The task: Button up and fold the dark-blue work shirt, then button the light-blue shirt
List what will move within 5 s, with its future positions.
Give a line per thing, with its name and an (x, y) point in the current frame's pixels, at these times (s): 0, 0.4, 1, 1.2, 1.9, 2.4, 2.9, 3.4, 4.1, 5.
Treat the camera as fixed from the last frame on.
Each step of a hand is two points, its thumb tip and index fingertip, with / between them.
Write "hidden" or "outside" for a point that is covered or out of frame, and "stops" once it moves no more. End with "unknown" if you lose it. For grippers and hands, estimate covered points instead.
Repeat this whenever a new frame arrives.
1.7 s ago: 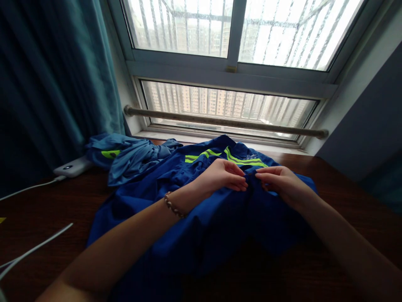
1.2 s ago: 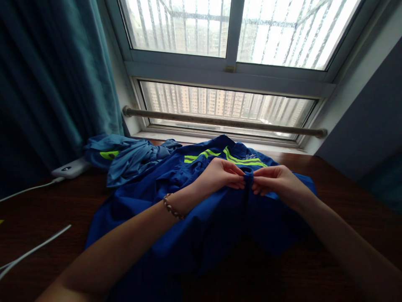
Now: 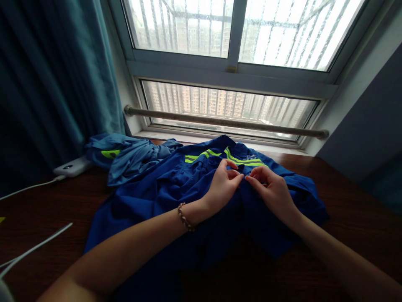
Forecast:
dark-blue work shirt with reflective stripes: (210, 210) (210, 209) (210, 204) (210, 203) (209, 203) (209, 204) (209, 209) (211, 211) (208, 201) (211, 212)
left hand: (247, 175)/(238, 168) (250, 178)/(241, 170) (233, 166)/(226, 160) (226, 163)/(220, 159) (224, 165)/(220, 161) (223, 165)/(220, 161) (244, 196)/(242, 190) (238, 209)/(243, 202) (242, 204)/(245, 200) (245, 189)/(245, 187)
right hand: (248, 176)/(251, 179) (251, 171)/(255, 186) (247, 178)/(252, 185) (240, 204)/(234, 189) (243, 192)/(240, 186) (243, 193)/(240, 192) (259, 170)/(258, 167) (265, 165)/(265, 163) (255, 170)/(255, 169) (253, 174)/(255, 184)

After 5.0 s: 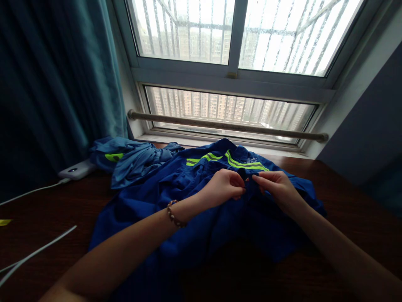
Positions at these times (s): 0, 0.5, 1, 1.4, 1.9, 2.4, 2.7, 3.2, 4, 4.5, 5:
dark-blue work shirt with reflective stripes: (212, 214) (213, 213) (213, 213) (212, 215) (213, 217) (214, 219) (215, 219) (216, 220) (217, 221) (216, 220) (217, 211)
left hand: (245, 191)/(246, 190) (245, 180)/(243, 179) (246, 184)/(245, 183) (244, 187)/(245, 186) (250, 184)/(244, 185) (246, 176)/(241, 185) (245, 176)/(240, 184) (245, 179)/(237, 179) (245, 191)/(242, 179) (244, 191)/(242, 180) (226, 166)/(221, 161)
right hand: (253, 177)/(255, 187) (251, 180)/(259, 192) (254, 177)/(254, 184) (246, 188)/(247, 190) (243, 192)/(247, 192) (243, 188)/(246, 187) (243, 188)/(246, 185) (243, 186)/(246, 189) (247, 189)/(250, 197) (246, 180)/(254, 191) (249, 187)/(253, 183)

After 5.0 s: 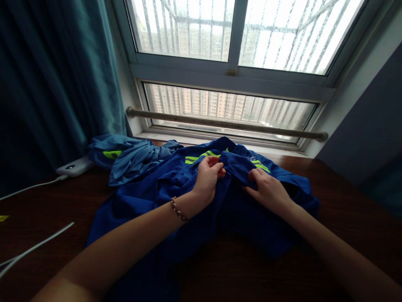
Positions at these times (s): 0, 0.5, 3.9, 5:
dark-blue work shirt with reflective stripes: (215, 208) (217, 213) (225, 217) (222, 205)
left hand: (224, 164)/(219, 159) (231, 188)/(230, 182) (132, 186)/(112, 167) (199, 153)/(200, 148)
right hand: (247, 185)/(251, 181) (307, 172)/(300, 169) (300, 228)/(292, 207) (225, 181)/(223, 169)

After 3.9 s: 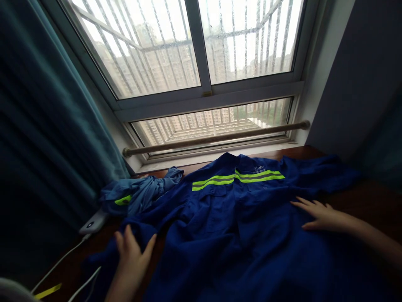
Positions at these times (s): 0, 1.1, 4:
dark-blue work shirt with reflective stripes: (236, 235) (232, 219) (231, 223)
left hand: (151, 233)/(130, 221) (200, 175)/(199, 170) (190, 179)/(195, 176)
right hand: (301, 223)/(292, 203) (228, 197)/(224, 186) (236, 196)/(230, 186)

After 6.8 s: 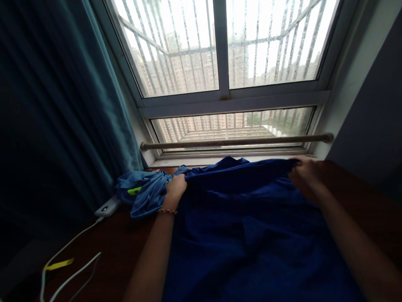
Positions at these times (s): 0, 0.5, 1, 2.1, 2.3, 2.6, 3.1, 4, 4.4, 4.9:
dark-blue work shirt with reflective stripes: (248, 231) (248, 230) (248, 230) (246, 228) (245, 226) (244, 215) (250, 222) (253, 237) (254, 239) (256, 236)
left hand: (183, 182)/(186, 180) (194, 194)/(193, 190) (200, 187)/(196, 183) (198, 180)/(190, 176) (200, 179)/(196, 171) (194, 153)/(188, 145) (185, 208)/(186, 198) (152, 260)/(174, 249) (234, 282)/(228, 288) (220, 268)/(216, 268)
right hand: (295, 169)/(290, 166) (292, 182)/(292, 183) (287, 171)/(289, 171) (277, 177)/(285, 171) (277, 171)/(280, 170) (282, 141)/(284, 138) (320, 221)/(310, 205) unknown

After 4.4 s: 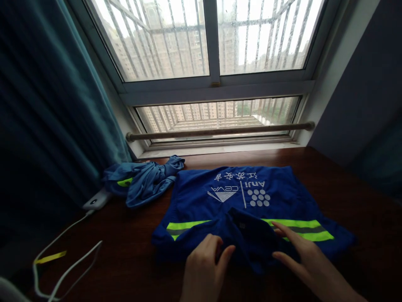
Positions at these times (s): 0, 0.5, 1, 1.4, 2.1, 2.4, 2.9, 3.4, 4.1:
dark-blue work shirt with reflective stripes: (245, 214) (247, 211) (248, 212) (247, 212) (244, 212) (245, 212) (248, 221) (247, 223) (308, 197)
left hand: (229, 249)/(224, 254) (216, 239)/(212, 240) (211, 243)/(213, 223) (222, 220)/(222, 210) (223, 226)/(232, 217) (243, 245)/(246, 220) (217, 252)/(224, 227) (174, 245)/(178, 222) (158, 242)/(164, 226)
right hand: (278, 254)/(271, 224) (286, 235)/(275, 229) (283, 230)/(277, 226) (271, 244)/(262, 225) (258, 222)/(255, 215) (253, 254)/(242, 226) (278, 301)/(252, 254) (238, 290)/(212, 265) (272, 201)/(265, 187)

